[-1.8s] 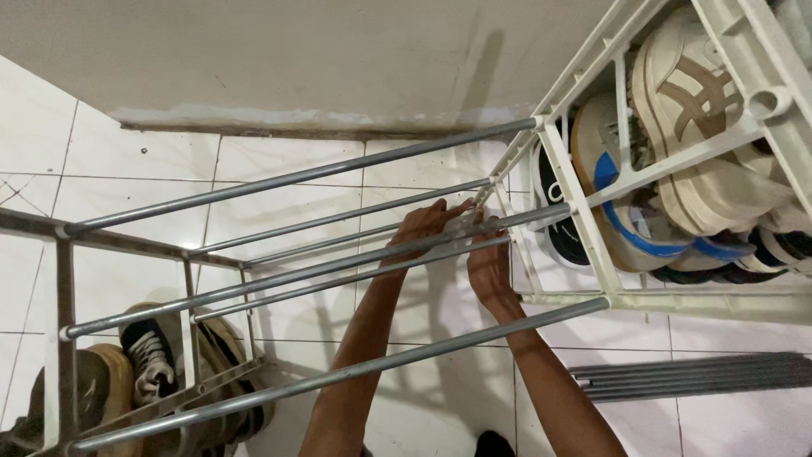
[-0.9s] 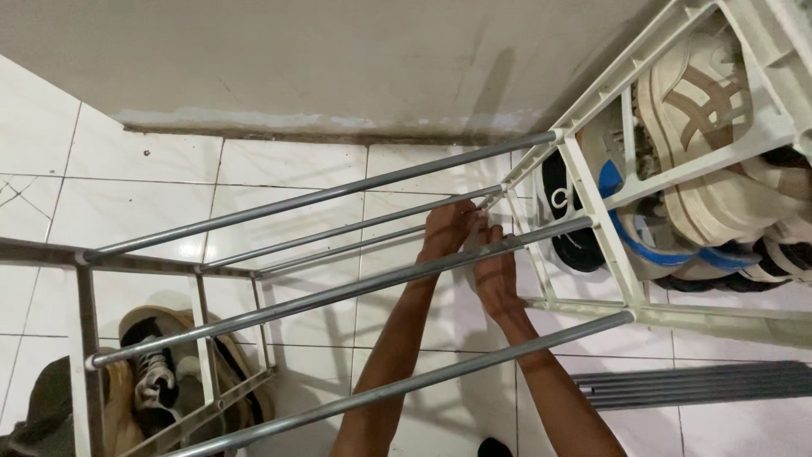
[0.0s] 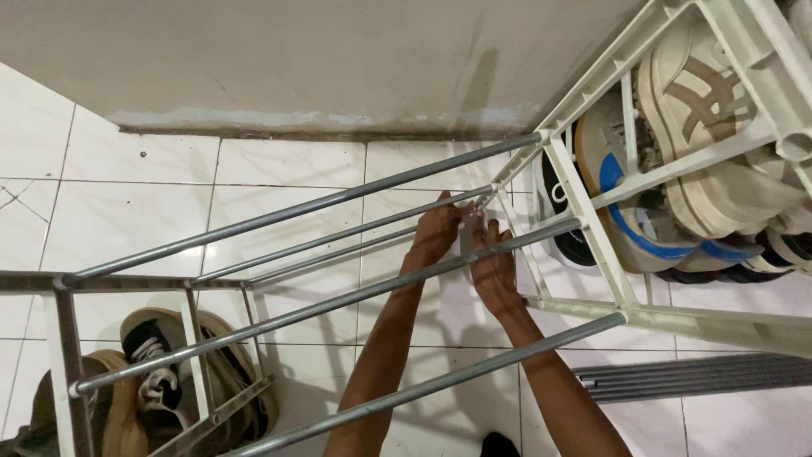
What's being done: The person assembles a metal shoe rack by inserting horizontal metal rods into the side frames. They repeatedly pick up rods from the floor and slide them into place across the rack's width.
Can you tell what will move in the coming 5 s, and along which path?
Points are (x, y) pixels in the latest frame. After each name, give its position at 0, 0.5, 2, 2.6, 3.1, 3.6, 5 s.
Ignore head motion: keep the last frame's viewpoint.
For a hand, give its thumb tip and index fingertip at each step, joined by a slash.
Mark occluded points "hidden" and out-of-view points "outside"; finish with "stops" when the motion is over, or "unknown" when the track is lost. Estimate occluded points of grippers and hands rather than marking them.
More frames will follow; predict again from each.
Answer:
gray metal rod: (360, 248) (359, 249) (373, 243) (375, 243) (376, 234) (376, 232) (377, 226)
shoe rack with white side frames: (355, 298) (354, 299) (373, 296) (374, 294) (372, 274) (367, 268) (362, 257)
left hand: (459, 216)/(472, 207) (459, 215)/(471, 210) (474, 216)/(484, 200) (463, 223)/(456, 221) (462, 216)/(459, 213) (446, 220)/(445, 215) (450, 215)/(452, 208)
right hand: (480, 250)/(477, 216) (479, 253)/(472, 217) (496, 253)/(496, 218) (496, 253)/(496, 214) (492, 251)/(497, 213) (491, 245)/(499, 210) (490, 239)/(501, 206)

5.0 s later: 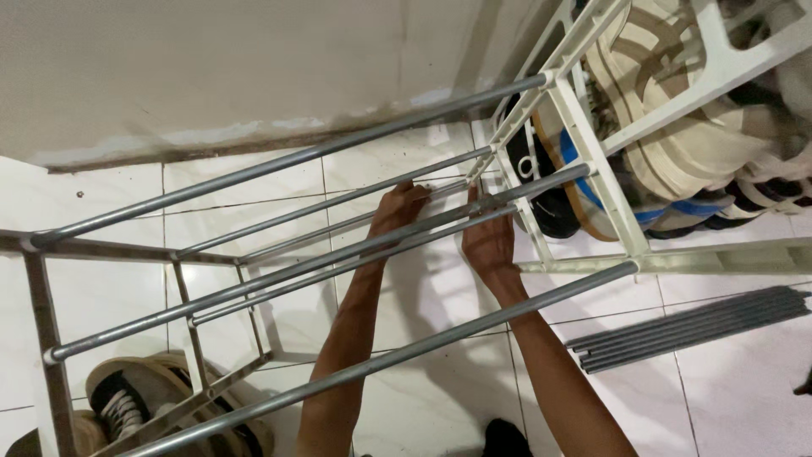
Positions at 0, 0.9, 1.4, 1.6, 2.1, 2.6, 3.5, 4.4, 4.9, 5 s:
gray metal rod: (355, 221) (360, 214) (353, 214) (353, 214) (350, 217) (351, 219) (353, 215) (351, 221) (341, 234) (341, 234)
shoe rack with white side frames: (345, 254) (352, 230) (342, 232) (343, 235) (340, 243) (342, 251) (346, 253) (329, 227) stops
left hand: (428, 200)/(428, 192) (418, 197)/(414, 197) (416, 191)/(419, 187) (420, 193)/(415, 185) (414, 199)/(416, 193) (418, 200)/(419, 191) (421, 198)/(421, 191) (408, 216)/(413, 196) (436, 254)/(431, 259) (459, 260)/(445, 271)
right hand: (470, 219)/(476, 184) (470, 222)/(475, 183) (464, 223)/(473, 189) (463, 221)/(473, 185) (475, 221)/(471, 183) (461, 211)/(477, 182) (478, 207)/(479, 181) (435, 237)/(447, 203) (449, 277)/(454, 277) (467, 293)/(475, 293)

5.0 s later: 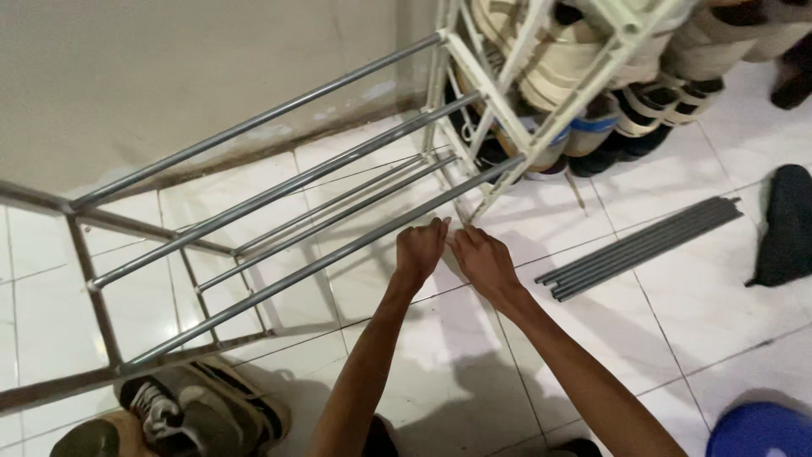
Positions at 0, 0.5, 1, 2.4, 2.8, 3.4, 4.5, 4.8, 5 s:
gray metal rod: hidden hidden hidden (628, 271) (545, 292) (387, 311) (359, 255) (354, 246) (354, 251)
left hand: (446, 224)/(435, 237) (539, 285)/(548, 271) (548, 300)/(552, 290) (531, 304)/(536, 292) (432, 310)/(430, 303) (288, 366)/(281, 360) (275, 321)/(247, 310) (277, 321)/(248, 308) (261, 328)/(238, 311)
right hand: (454, 244)/(461, 243) (612, 313)/(607, 300) (623, 307)/(621, 294) (581, 297)/(571, 290) (466, 309)/(464, 303) (324, 355)/(326, 351) (324, 276)/(298, 274) (315, 273)/(292, 273) (312, 276)/(290, 273)

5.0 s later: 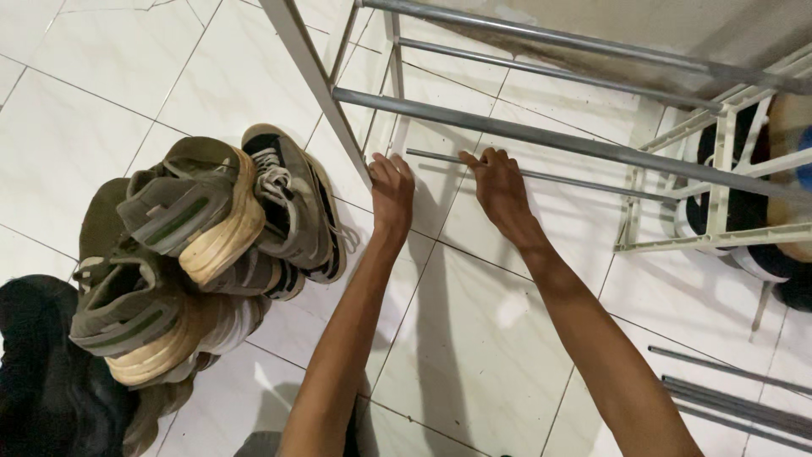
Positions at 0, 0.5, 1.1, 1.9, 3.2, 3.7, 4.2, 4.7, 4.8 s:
gray metal rod: (542, 176) (539, 181) (542, 219) (518, 248) (503, 278) (516, 294) (509, 292) (504, 286) (506, 285)
shoe rack with white side frames: (552, 74) (542, 86) (544, 139) (537, 149) (547, 183) (546, 183) (553, 175) stops
left hand: (391, 185)/(388, 155) (372, 205)/(367, 194) (342, 226)/(343, 224) (348, 227)/(347, 220) (332, 261)/(329, 239) (335, 265)/(335, 231) (336, 252)/(342, 220) stops
right hand: (482, 171)/(464, 154) (474, 187)/(452, 168) (475, 216)/(447, 199) (446, 233)/(428, 214) (420, 254)/(415, 237) (428, 262)/(422, 243) (424, 259)/(418, 246) stops

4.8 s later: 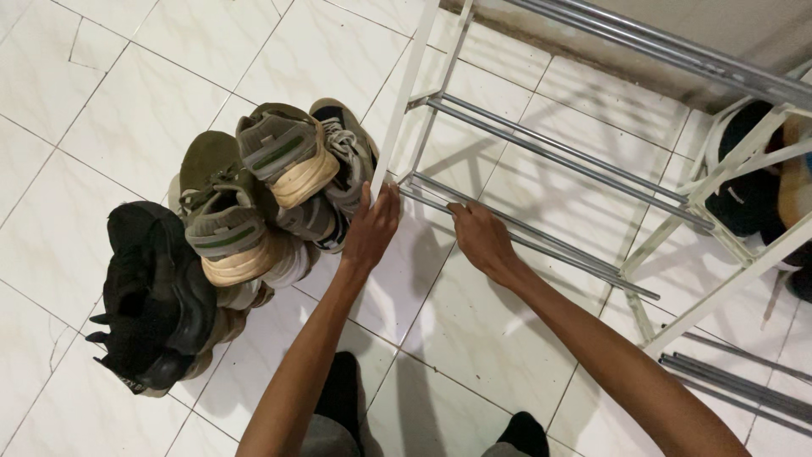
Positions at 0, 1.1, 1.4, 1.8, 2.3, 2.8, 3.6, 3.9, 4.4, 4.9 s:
left hand: (386, 213)/(392, 184) (389, 211)/(390, 184) (389, 210)/(387, 189) (392, 211)/(386, 191) (392, 206)/(386, 185) (391, 214)/(387, 188) (392, 213)/(386, 189) (405, 216)/(413, 186) (521, 240)/(532, 222) (607, 281)/(624, 264)
right hand: (455, 219)/(451, 209) (448, 215)/(445, 210) (446, 215)/(445, 212) (441, 213)/(438, 222) (438, 215)/(438, 207) (436, 215)/(436, 216) (433, 211)/(429, 214) (458, 206)/(457, 208) (552, 243)/(555, 232) (642, 303)/(673, 291)

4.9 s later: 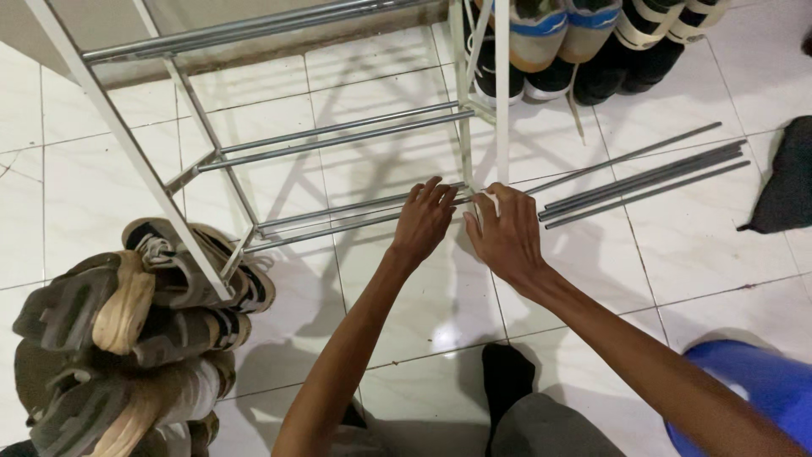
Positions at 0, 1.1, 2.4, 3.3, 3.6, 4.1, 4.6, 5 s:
left hand: (452, 210)/(454, 187) (453, 214)/(493, 189) (454, 211)/(482, 188) (453, 211)/(488, 191) (450, 209)/(489, 190) (464, 207)/(487, 189) (491, 198)/(477, 210) (489, 198)/(474, 212)
right hand: (468, 217)/(477, 194) (503, 225)/(504, 170) (500, 214)/(518, 179) (504, 213)/(518, 182) (506, 215)/(519, 185) (503, 214)/(520, 183) (498, 213)/(514, 189) (504, 212)/(519, 192)

